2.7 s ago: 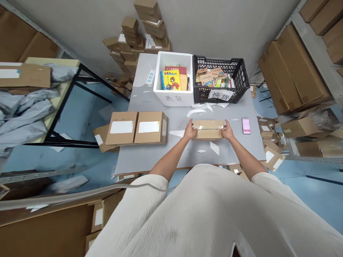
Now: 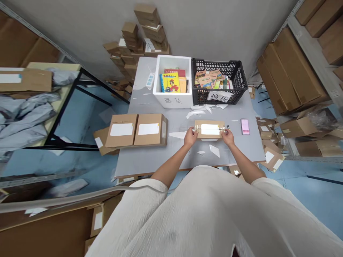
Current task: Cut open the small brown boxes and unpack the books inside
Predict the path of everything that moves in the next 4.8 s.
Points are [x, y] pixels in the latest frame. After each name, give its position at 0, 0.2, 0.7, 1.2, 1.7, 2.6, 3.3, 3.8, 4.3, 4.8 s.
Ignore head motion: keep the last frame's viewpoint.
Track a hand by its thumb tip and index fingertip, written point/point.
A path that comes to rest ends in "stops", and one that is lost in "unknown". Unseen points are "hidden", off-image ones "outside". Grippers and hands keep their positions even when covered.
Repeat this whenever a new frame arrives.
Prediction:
small brown cardboard box: [210, 130] [209, 130] [198, 126] [188, 126] [199, 124] [204, 122] [202, 128] [207, 129] stops
left hand: [197, 132]/[195, 127] [197, 132]/[195, 128] [204, 130]/[204, 124] [178, 133]/[182, 129] [189, 130]/[193, 125] [206, 127]/[200, 119] [190, 134]/[188, 128] [196, 136]/[198, 130] [201, 142]/[204, 134] [201, 143]/[203, 133]
right hand: [221, 132]/[223, 131] [222, 131]/[223, 131] [207, 128]/[206, 123] [194, 130]/[196, 123] [207, 128]/[207, 121] [212, 128]/[210, 126] [214, 134]/[213, 130] [225, 134]/[222, 131] [229, 139]/[230, 135] [226, 138]/[229, 133]

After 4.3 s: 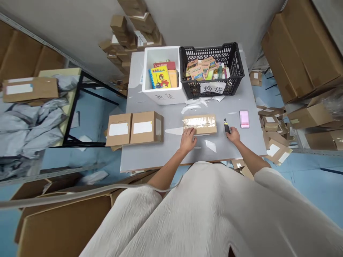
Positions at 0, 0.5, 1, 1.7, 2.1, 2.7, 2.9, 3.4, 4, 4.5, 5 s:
black and yellow utility knife: [227, 128] [226, 126] [232, 128] [198, 122] [194, 124] [193, 123] [194, 123] [195, 124] [213, 122] [229, 121] [228, 123]
left hand: [196, 138]/[198, 129] [196, 139]/[197, 128] [195, 139]/[198, 129] [192, 138]/[196, 130] [191, 140]/[195, 131] [191, 140]/[196, 131] [190, 140]/[195, 131] [191, 139]/[195, 128] [195, 133]/[196, 125] [194, 132]/[195, 126] [207, 132]/[208, 125]
right hand: [227, 133]/[229, 129] [225, 132]/[228, 127] [232, 127]/[231, 129] [204, 124]/[202, 121] [200, 125]/[200, 123] [199, 124]/[200, 123] [200, 124]/[201, 123] [200, 124]/[200, 123] [218, 122]/[218, 122] [232, 122]/[232, 122] [233, 124]/[232, 124]

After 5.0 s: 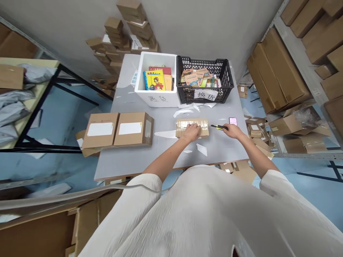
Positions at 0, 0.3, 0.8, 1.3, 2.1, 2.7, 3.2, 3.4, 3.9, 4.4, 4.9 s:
black and yellow utility knife: [220, 127] [219, 127] [214, 126] [216, 131] [219, 130] [214, 130] [216, 130] [217, 127] [212, 122] [201, 121] [203, 129]
left hand: [199, 136]/[200, 130] [198, 138]/[200, 129] [198, 137]/[201, 129] [198, 137]/[200, 129] [197, 128]/[200, 123] [197, 128]/[200, 119] [197, 129]/[200, 120] [197, 129]/[200, 120] [198, 132]/[198, 124] [189, 134]/[189, 129] [189, 129]/[190, 125]
right hand: [224, 129]/[222, 129] [223, 129]/[221, 128] [218, 126]/[215, 125] [217, 132]/[216, 134] [219, 131]/[219, 131] [215, 133]/[213, 128] [217, 132]/[214, 127] [219, 129]/[217, 124] [212, 125]/[212, 121] [202, 125]/[202, 121] [202, 132]/[202, 129]

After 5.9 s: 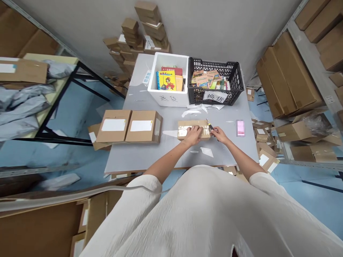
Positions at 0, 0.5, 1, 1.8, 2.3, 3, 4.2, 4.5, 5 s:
black and yellow utility knife: [211, 128] [218, 129] [216, 128] [215, 130] [215, 132] [218, 130] [225, 128] [217, 130] [210, 131]
left hand: [199, 139]/[203, 129] [200, 139]/[203, 130] [200, 139]/[204, 131] [200, 140]/[204, 130] [200, 139]/[204, 131] [198, 130]/[201, 121] [200, 129]/[201, 122] [196, 133]/[197, 125] [186, 138]/[182, 128]
right hand: [210, 129]/[212, 130] [218, 129]/[218, 131] [218, 128]/[217, 128] [217, 131]/[215, 131] [217, 133]/[215, 135] [221, 131]/[218, 131] [225, 131]/[225, 126] [216, 134]/[217, 130] [209, 134]/[209, 131]

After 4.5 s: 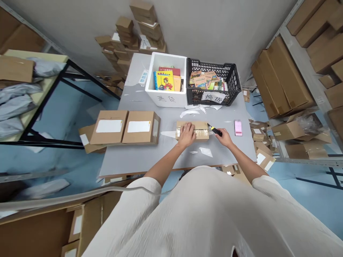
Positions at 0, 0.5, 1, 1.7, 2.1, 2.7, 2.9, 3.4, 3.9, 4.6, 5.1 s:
small brown cardboard box: [192, 131] [193, 130] [200, 133] [201, 131] [201, 132] [200, 130] stops
black and yellow utility knife: [216, 131] [209, 132] [218, 128] [218, 130] [218, 127] [205, 128] [201, 130] stops
left hand: [195, 133]/[196, 125] [185, 139]/[180, 129] [190, 132]/[185, 122] [189, 135]/[183, 125] [189, 135]/[188, 125] [191, 141]/[194, 134] [190, 143]/[194, 134] [189, 142]/[193, 133] [190, 137]/[193, 133] stops
right hand: [215, 134]/[215, 130] [208, 134]/[208, 132] [216, 130]/[216, 128] [216, 132]/[217, 130] [215, 128]/[216, 127] [206, 129]/[204, 128] [201, 130]/[200, 130] [198, 128]/[198, 128] [198, 129]/[199, 129] [201, 129]/[203, 130] [201, 129]/[202, 130]

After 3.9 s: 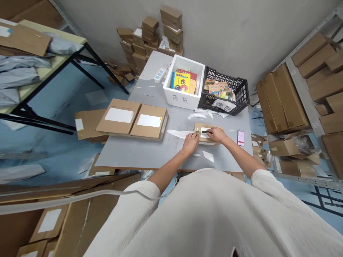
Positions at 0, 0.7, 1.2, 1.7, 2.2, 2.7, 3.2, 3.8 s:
black and yellow utility knife: [207, 131] [208, 132] [208, 132] [209, 133] [213, 133] [222, 135] [233, 138] [233, 138]
left hand: [197, 140]/[200, 136] [198, 140]/[200, 136] [199, 139]/[200, 136] [198, 139]/[200, 137] [198, 139]/[199, 137] [198, 139]/[200, 137] [197, 139]/[198, 137] [211, 142]/[211, 137]
right hand: [207, 133]/[207, 133] [210, 133]/[210, 135] [209, 134]/[209, 135] [210, 134]/[210, 135] [214, 134]/[214, 136] [223, 136]/[222, 138] [234, 139]/[233, 141] [233, 140]/[231, 141]

